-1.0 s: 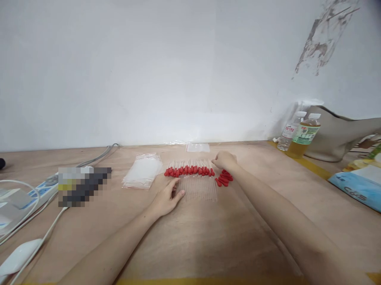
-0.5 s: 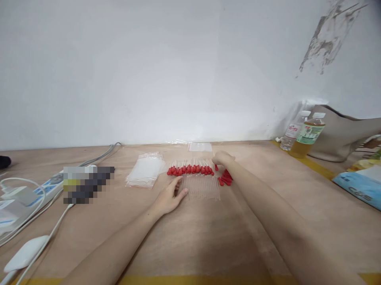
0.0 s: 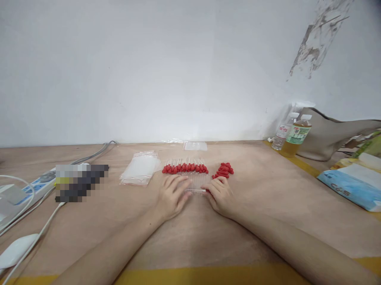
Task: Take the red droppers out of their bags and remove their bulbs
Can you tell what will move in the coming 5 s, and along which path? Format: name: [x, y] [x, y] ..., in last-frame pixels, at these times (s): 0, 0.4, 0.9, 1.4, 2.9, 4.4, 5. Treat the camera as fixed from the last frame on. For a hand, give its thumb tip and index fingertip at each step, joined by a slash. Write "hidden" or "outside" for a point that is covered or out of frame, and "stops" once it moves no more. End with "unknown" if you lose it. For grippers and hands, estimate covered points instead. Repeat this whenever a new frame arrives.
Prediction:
red rubber bulb: [207, 191] [200, 192] [201, 195] [215, 179] [224, 165] hidden hidden
clear glass dropper tube: [195, 190] [191, 192] [190, 196] [180, 182] [182, 183] hidden hidden
red rubber bulb: [206, 170] [206, 170] [206, 170] [206, 170] [206, 170] [205, 160] [206, 191]
clear glass dropper tube: hidden hidden hidden hidden [204, 162] [200, 156] [194, 191]
left hand: [188, 192]/[192, 182] [192, 194]/[194, 194] [189, 197]/[192, 198] [175, 186]/[178, 187] [186, 203]/[189, 181] [182, 194]/[186, 181] [192, 193]/[196, 191]
right hand: [206, 192]/[203, 191] [201, 194]/[201, 193] [203, 195]/[202, 194] [219, 182]/[215, 178] [225, 163]/[228, 164] [208, 161]/[209, 166] [209, 194]/[207, 192]

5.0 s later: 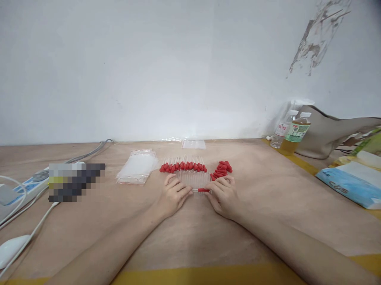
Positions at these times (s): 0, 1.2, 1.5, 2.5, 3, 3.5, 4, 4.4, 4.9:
red rubber bulb: [204, 190] [214, 180] [222, 163] [233, 164] [222, 160] hidden hidden hidden hidden
clear glass dropper tube: [192, 190] [175, 176] [175, 172] [181, 180] [181, 181] hidden hidden hidden hidden
red rubber bulb: [205, 169] [205, 169] [205, 169] [205, 169] [205, 169] [205, 169] [205, 168] [201, 165] [194, 189]
clear glass dropper tube: hidden hidden hidden hidden hidden [202, 160] [202, 159] [197, 159] [183, 187]
left hand: [190, 192]/[194, 190] [168, 181]/[173, 178] [167, 179]/[173, 174] [182, 187]/[182, 176] [180, 185]/[180, 176] [181, 186]/[181, 174] [181, 188]/[180, 174] [180, 188]/[180, 174] [181, 187]/[186, 183]
right hand: [207, 192]/[204, 190] [220, 185]/[215, 180] [227, 176]/[222, 166] [233, 167]/[235, 164] [225, 161]/[224, 160] [221, 173]/[219, 172] [207, 166]/[208, 166] [201, 163]/[203, 168] [203, 192]/[196, 189]

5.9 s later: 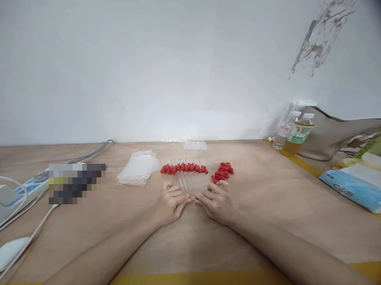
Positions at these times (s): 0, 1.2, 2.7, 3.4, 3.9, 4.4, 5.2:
red rubber bulb: [197, 198] [216, 175] hidden hidden hidden hidden hidden
clear glass dropper tube: [188, 197] [181, 182] hidden hidden hidden hidden hidden
red rubber bulb: [206, 170] [206, 170] [206, 170] [207, 163] [198, 194] [196, 200] [198, 203]
clear glass dropper tube: hidden hidden [203, 161] [200, 157] [186, 192] [187, 198] [189, 202]
left hand: [189, 199]/[190, 200] [180, 186]/[185, 181] [185, 197]/[186, 176] [176, 183]/[171, 178] [185, 192]/[186, 191] [189, 199]/[189, 201] [189, 201]/[188, 204]
right hand: [198, 198]/[198, 197] [217, 179]/[211, 171] [209, 165]/[212, 168] [210, 162]/[211, 166] [206, 196]/[202, 193] [198, 200]/[198, 197] [201, 202]/[195, 200]

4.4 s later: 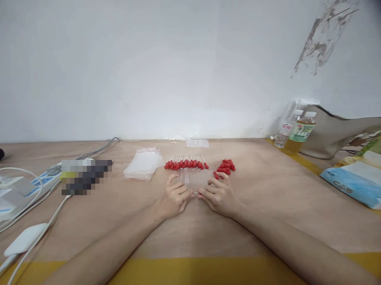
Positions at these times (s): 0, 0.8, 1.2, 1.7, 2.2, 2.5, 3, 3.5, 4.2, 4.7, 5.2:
red rubber bulb: [199, 193] [201, 196] [202, 195] [204, 193] [225, 162] [235, 159] [238, 162] [230, 153] hidden hidden hidden
clear glass dropper tube: [190, 192] [192, 196] [192, 195] [193, 194] [178, 169] [181, 176] [184, 177] hidden hidden hidden hidden
left hand: [192, 193]/[192, 195] [192, 195]/[191, 198] [189, 195]/[190, 197] [188, 193]/[189, 195] [175, 175]/[179, 169] [178, 176]/[182, 176] [186, 182]/[187, 175] [184, 181]/[187, 177] [184, 182]/[187, 178] [184, 182]/[187, 177] [175, 177]/[176, 170]
right hand: [201, 194]/[200, 192] [203, 196]/[197, 194] [204, 195]/[198, 193] [210, 192]/[202, 190] [226, 174]/[221, 162] [238, 163]/[237, 160] [239, 160]/[238, 158] [232, 151]/[229, 148] [221, 174]/[216, 174] [220, 174]/[218, 174] [206, 166]/[209, 166]

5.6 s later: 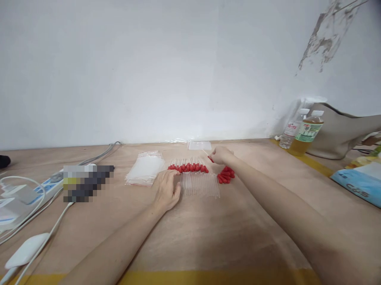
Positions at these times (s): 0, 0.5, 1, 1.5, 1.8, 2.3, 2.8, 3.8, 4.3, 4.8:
red rubber bulb: [211, 159] [210, 192] [207, 196] [211, 197] [228, 177] [234, 155] [229, 164] hidden hidden hidden
clear glass dropper tube: [205, 153] [200, 192] [198, 196] [198, 197] [188, 178] [200, 177] hidden hidden hidden hidden
red rubber bulb: [206, 169] [206, 169] [206, 169] [206, 169] [206, 169] [206, 169] [206, 169] [208, 182] [209, 189] [206, 192]
clear glass dropper tube: hidden hidden hidden hidden hidden hidden [204, 161] [207, 160] [199, 189] [198, 192]
left hand: [177, 183]/[180, 174] [197, 194]/[203, 190] [197, 196]/[197, 198] [193, 195]/[193, 198] [180, 184]/[187, 179] [196, 180]/[200, 179] [207, 196]/[205, 182] [194, 188]/[197, 174] [194, 188]/[199, 181] [198, 192]/[199, 192]
right hand: [210, 157]/[213, 160] [212, 192]/[208, 191] [209, 197]/[205, 195] [218, 195]/[212, 193] [232, 176]/[228, 171] [234, 156]/[236, 155] [231, 161]/[233, 162] [213, 167]/[213, 165] [212, 191]/[209, 190] [207, 193]/[204, 192]

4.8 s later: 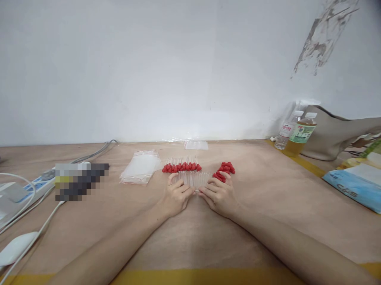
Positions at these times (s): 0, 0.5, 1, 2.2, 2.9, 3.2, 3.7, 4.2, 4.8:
red rubber bulb: [201, 192] [201, 192] [206, 194] [225, 159] [226, 160] [228, 162] hidden hidden hidden
clear glass dropper tube: [192, 191] [193, 192] [195, 194] [191, 178] [192, 182] hidden hidden hidden hidden
glass dropper with red bulb: [199, 166] [199, 166] [199, 166] [199, 166] [199, 166] [199, 166] [199, 166] [198, 166] [199, 185]
left hand: [193, 191]/[194, 192] [192, 193]/[193, 193] [189, 192]/[190, 194] [193, 188]/[194, 183] [191, 188]/[191, 183] [190, 188]/[192, 183] [189, 186]/[191, 178] [195, 195]/[196, 184] [191, 186]/[195, 182]
right hand: [202, 192]/[199, 191] [204, 192]/[200, 191] [210, 191]/[205, 190] [225, 159]/[228, 159] [228, 158]/[230, 160] [229, 157]/[230, 160] [221, 154]/[221, 155] [199, 163]/[201, 165] [209, 187]/[206, 182]

